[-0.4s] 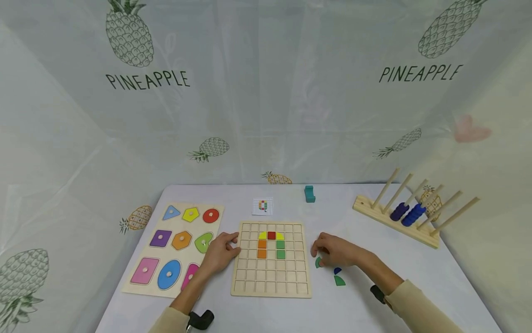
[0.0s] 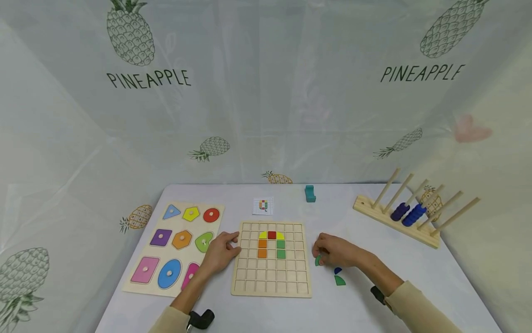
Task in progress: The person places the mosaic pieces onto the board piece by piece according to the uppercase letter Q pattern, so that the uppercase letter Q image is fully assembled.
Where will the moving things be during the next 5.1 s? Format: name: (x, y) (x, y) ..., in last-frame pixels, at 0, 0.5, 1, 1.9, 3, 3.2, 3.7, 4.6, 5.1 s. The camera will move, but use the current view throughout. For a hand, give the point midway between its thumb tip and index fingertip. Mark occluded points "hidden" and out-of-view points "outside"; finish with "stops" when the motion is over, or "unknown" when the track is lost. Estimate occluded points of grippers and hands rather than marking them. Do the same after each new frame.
green quarter-circle tile: (318, 261) (319, 261) (318, 262) (305, 254) (268, 262) (264, 263) stops
right hand: (320, 264) (321, 264) (322, 265) (305, 255) (266, 263) (263, 264) stops

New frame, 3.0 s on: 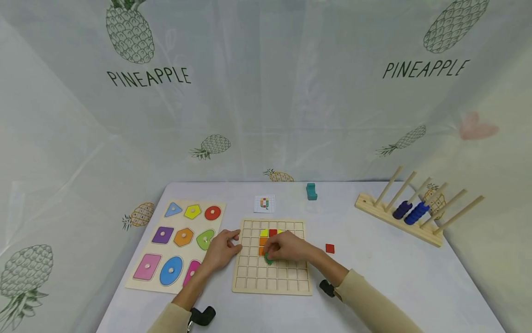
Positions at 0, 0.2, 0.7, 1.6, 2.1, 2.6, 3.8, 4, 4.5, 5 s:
right hand: (267, 261) (264, 262) (261, 264) (260, 265) (260, 264) (263, 262) (314, 246) (324, 249) (339, 268) (341, 263)

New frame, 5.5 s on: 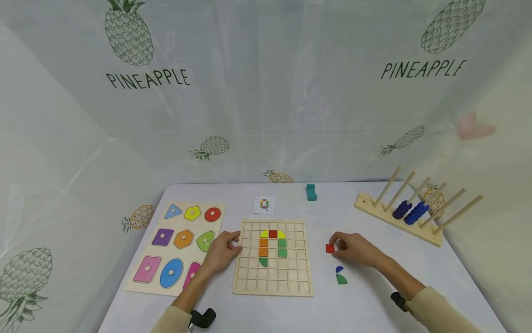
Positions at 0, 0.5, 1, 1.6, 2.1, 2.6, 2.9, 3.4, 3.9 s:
red square tile: (330, 249) (330, 249) (329, 250) (328, 250) (318, 250) (302, 252) (293, 252) (281, 258) (275, 261)
right hand: (335, 254) (334, 253) (333, 253) (332, 254) (322, 253) (303, 252) (295, 255) (284, 261) (278, 263)

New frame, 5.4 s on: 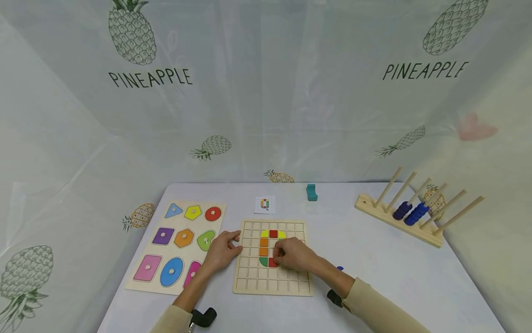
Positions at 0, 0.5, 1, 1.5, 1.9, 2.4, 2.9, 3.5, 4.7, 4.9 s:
green quarter-circle tile: (341, 280) (341, 280) (341, 280) (341, 280) (341, 280) (339, 279) (335, 275) (334, 274) (323, 274) (319, 273)
right hand: (276, 265) (280, 265) (300, 257) (328, 259) (344, 276) (340, 281) (336, 279) (336, 280) (323, 277) (319, 275)

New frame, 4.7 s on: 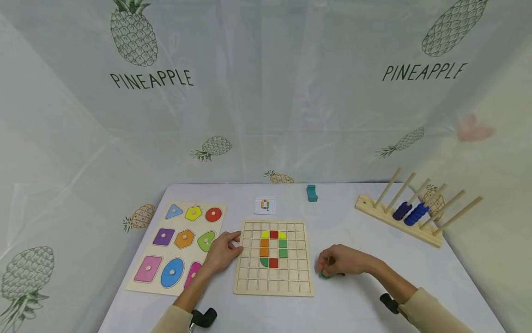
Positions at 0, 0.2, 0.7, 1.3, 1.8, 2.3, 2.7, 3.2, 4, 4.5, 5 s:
green quarter-circle tile: (323, 274) (320, 273) (305, 265) (291, 260) (285, 261) stops
right hand: (324, 277) (320, 275) (308, 267) (295, 262) (288, 264) stops

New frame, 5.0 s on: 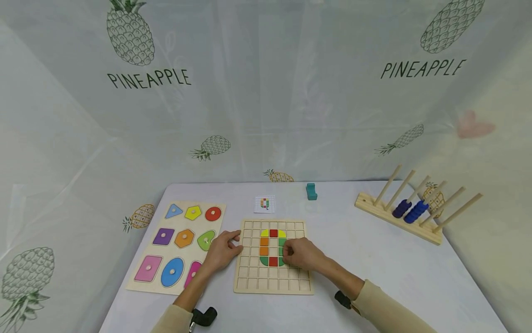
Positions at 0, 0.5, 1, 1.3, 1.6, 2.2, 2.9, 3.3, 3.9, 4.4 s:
dark blue semicircle tile: (340, 270) (340, 270) (340, 270) (340, 270) (338, 269) (335, 266) (329, 267) (314, 260) (294, 265) (287, 268)
right hand: (286, 264) (296, 263) (322, 260) (337, 269) (341, 272) (339, 272) (334, 271) (319, 266) (298, 271) (291, 275)

